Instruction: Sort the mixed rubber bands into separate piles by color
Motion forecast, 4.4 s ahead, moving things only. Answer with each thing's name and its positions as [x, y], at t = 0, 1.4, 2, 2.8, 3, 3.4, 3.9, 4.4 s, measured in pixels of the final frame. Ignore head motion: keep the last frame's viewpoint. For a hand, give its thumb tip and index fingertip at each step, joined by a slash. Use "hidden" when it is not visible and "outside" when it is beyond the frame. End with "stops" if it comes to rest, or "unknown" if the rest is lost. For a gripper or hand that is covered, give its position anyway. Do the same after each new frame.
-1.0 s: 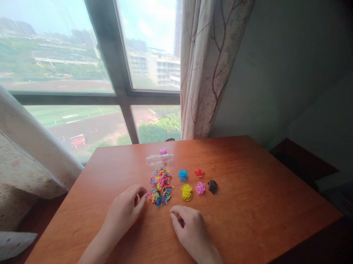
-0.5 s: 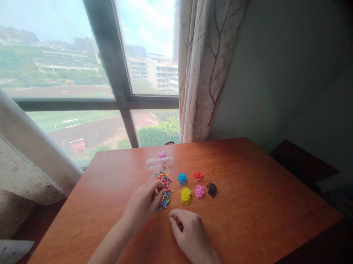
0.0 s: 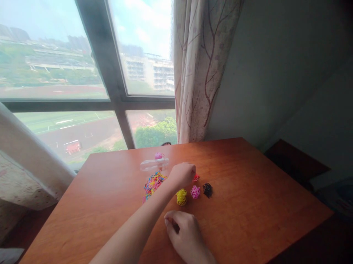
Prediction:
pink rubber band: hidden [145, 199] [142, 201] [197, 188] [197, 189] hidden hidden hidden
left hand: [195, 175]/[194, 173] [141, 200]/[145, 201] [139, 200]/[139, 204] [192, 188]/[194, 191] [193, 187]/[194, 188] [167, 183]/[168, 184] [143, 193]/[144, 196] [145, 195]/[146, 198]

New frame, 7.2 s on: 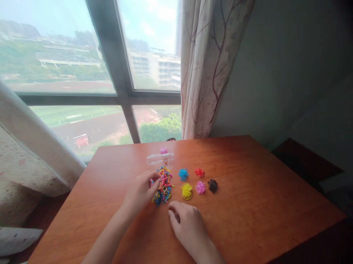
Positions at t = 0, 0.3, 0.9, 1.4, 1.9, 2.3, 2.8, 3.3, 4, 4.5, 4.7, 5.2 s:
blue rubber band: hidden [166, 200] [165, 202] [184, 173] hidden hidden hidden hidden hidden hidden hidden hidden
yellow rubber band: hidden hidden hidden hidden hidden [169, 193] [168, 194] [171, 195] [178, 201] [189, 190] [189, 192] hidden
left hand: [160, 180]/[161, 183] [155, 187]/[155, 191] [155, 188]/[155, 191] [154, 189]/[155, 192] [155, 190]/[156, 192] [155, 191]/[158, 193] [161, 198]/[167, 194] [161, 198]/[166, 201] [166, 203]/[171, 206] [163, 200]/[168, 201] [161, 198]/[167, 200] [165, 190]/[169, 191]
right hand: [174, 212]/[169, 214] [170, 202]/[167, 201] [169, 204]/[164, 203] [187, 175]/[185, 175] [189, 178]/[187, 177] [174, 200]/[172, 200] [172, 199]/[169, 201] [178, 195]/[175, 198] [184, 203]/[182, 206] [194, 192]/[192, 193] [193, 195]/[190, 194] [174, 221]/[167, 220]

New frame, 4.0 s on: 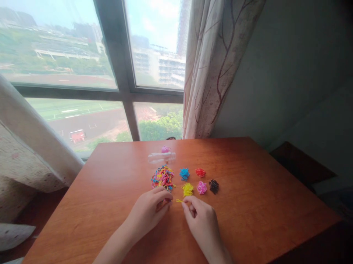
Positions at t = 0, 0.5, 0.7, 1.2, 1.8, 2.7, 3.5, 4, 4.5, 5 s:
yellow rubber band: [179, 201] [190, 190] [190, 191] hidden hidden hidden hidden hidden hidden hidden
blue rubber band: hidden hidden hidden [173, 186] [181, 171] [179, 171] hidden hidden hidden hidden
left hand: [167, 202]/[172, 205] [164, 199]/[169, 200] [162, 198]/[168, 199] [166, 189]/[170, 190] [179, 171]/[178, 173] [174, 175]/[175, 177] [164, 179]/[165, 181] [152, 190]/[154, 192] [153, 192]/[155, 193] [153, 193]/[155, 194]
right hand: [186, 203]/[184, 206] [195, 192]/[193, 193] [194, 195]/[191, 194] [175, 220]/[168, 220] [174, 219]/[167, 218] [175, 220]/[168, 220] [175, 219]/[168, 221] [173, 209]/[168, 207] [170, 204]/[165, 202] [168, 204]/[164, 208]

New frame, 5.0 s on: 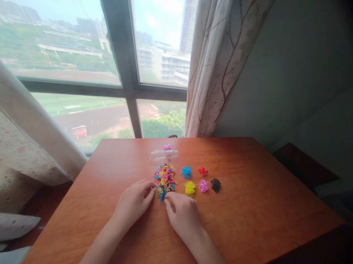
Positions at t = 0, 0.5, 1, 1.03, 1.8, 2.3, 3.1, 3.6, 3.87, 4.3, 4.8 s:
black rubber band: [166, 198] [166, 194] [168, 194] [169, 194] [218, 186] [218, 186] hidden hidden hidden hidden hidden
blue rubber band: hidden hidden [164, 196] [164, 196] [164, 195] [164, 195] [172, 196] [185, 172] [188, 169] hidden hidden
left hand: [155, 190]/[156, 191] [158, 189]/[160, 189] [160, 193]/[164, 198] [160, 193]/[164, 197] [157, 194]/[162, 196] [156, 195]/[162, 196] [165, 197]/[168, 201] [179, 173]/[182, 176] [183, 168]/[187, 169] [168, 172]/[170, 172] [156, 186]/[158, 189]
right hand: [170, 201]/[166, 204] [171, 196]/[166, 199] [173, 195]/[169, 198] [174, 195]/[170, 198] [221, 187]/[220, 188] [220, 187]/[220, 188] [178, 202]/[173, 198] [178, 214]/[171, 215] [177, 214]/[171, 215] [177, 214]/[172, 216] [172, 199]/[169, 198]

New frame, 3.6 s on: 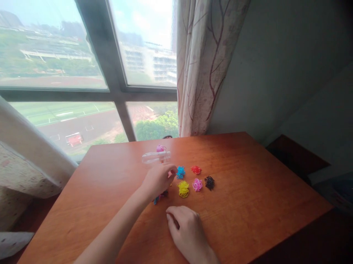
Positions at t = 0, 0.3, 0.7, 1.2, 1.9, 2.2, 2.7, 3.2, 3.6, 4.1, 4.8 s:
yellow rubber band: hidden hidden hidden hidden [157, 187] [156, 188] [157, 188] [159, 187] [188, 191] [187, 190] hidden
left hand: [172, 174]/[176, 177] [177, 169]/[181, 170] [161, 174]/[164, 174] [149, 190]/[152, 192] [149, 191]/[152, 194] stops
right hand: [173, 216]/[166, 218] [172, 216]/[166, 218] [172, 216]/[167, 219] [167, 201]/[164, 200] [163, 192]/[160, 192] [162, 191]/[160, 191] [161, 188]/[160, 190] [164, 188]/[163, 189] [191, 192]/[190, 195] [190, 189]/[188, 191] [176, 207]/[171, 211]

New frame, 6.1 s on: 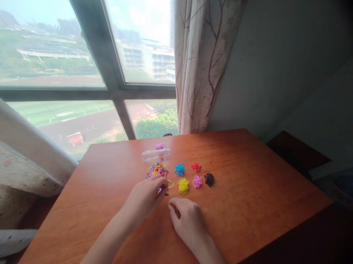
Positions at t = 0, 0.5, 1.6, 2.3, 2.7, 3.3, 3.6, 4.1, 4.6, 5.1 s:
yellow rubber band: [170, 185] [179, 183] hidden hidden hidden hidden hidden hidden hidden hidden
black rubber band: [166, 194] hidden [165, 195] [211, 180] [211, 180] hidden hidden hidden hidden hidden
left hand: [163, 188]/[165, 192] [174, 185]/[176, 188] [146, 191]/[148, 193] [147, 191]/[148, 193] [146, 191]/[147, 194] [144, 195]/[148, 195] [146, 196]/[149, 198] [149, 198]/[152, 200] [150, 199]/[153, 202] [147, 201]/[149, 203]
right hand: [175, 207]/[170, 211] [174, 207]/[171, 212] [172, 197]/[169, 200] [217, 179]/[216, 181] [214, 180]/[213, 182] [177, 204]/[174, 208] stops

